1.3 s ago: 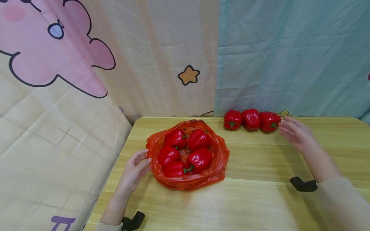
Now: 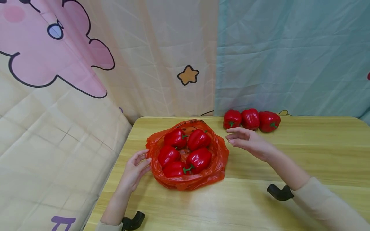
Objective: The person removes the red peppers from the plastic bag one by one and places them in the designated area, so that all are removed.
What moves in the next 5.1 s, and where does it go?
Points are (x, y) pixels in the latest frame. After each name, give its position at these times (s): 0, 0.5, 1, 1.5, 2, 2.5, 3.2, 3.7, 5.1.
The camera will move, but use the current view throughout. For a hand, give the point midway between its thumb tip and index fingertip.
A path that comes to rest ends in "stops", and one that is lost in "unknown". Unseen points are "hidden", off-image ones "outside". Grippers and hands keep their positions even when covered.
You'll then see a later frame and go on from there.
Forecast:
red bell pepper: (199, 160) (199, 160) (199, 160) (198, 159) (198, 160) (198, 161) (199, 162) (198, 162) (200, 148)
right hand: (228, 137) (210, 143) (202, 150) (200, 156) (200, 158) (200, 159) (200, 160) (200, 160) (204, 147)

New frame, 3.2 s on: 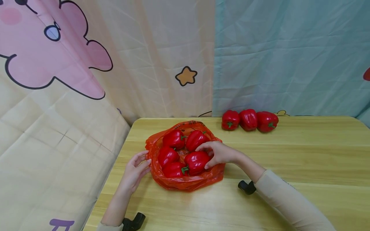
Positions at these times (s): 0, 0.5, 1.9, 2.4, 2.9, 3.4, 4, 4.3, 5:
red bell pepper: (197, 162) (197, 162) (199, 149) (204, 138) (219, 130) (231, 133) (240, 137) stops
right hand: (199, 160) (199, 161) (202, 147) (209, 137) (223, 130) (236, 131) (244, 136) stops

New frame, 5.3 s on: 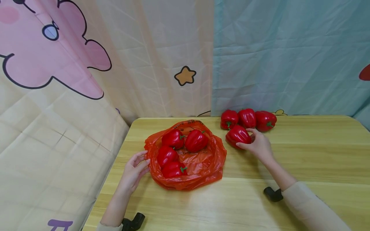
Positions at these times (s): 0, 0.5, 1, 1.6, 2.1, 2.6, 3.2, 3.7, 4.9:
right hand: (242, 137) (241, 137) (240, 136) (243, 133) (241, 128) (225, 124) (202, 126) (190, 127) (189, 133)

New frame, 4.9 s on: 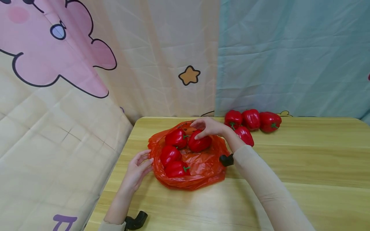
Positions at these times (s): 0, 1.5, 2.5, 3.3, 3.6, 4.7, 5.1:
red bell pepper: (200, 141) (197, 143) (195, 133) (210, 127) (218, 128) (242, 127) (249, 128)
right hand: (192, 132) (193, 140) (195, 131) (209, 125) (217, 125) (243, 125) (252, 124)

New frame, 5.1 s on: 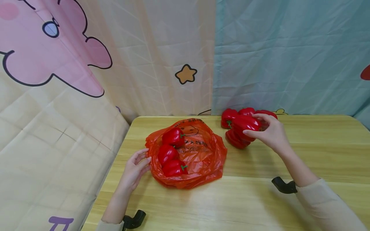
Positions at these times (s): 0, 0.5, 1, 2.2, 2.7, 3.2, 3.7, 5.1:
red bell pepper: (246, 126) (256, 129) (262, 131) (261, 137) stops
right hand: (249, 123) (258, 125) (265, 128) (263, 132) (262, 131) (262, 131) (267, 125) (194, 151)

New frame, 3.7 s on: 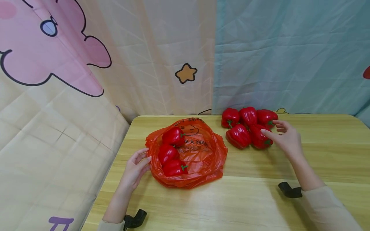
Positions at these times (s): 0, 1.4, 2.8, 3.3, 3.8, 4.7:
right hand: (268, 125) (194, 152) (173, 169) (173, 169) (174, 169) (180, 162)

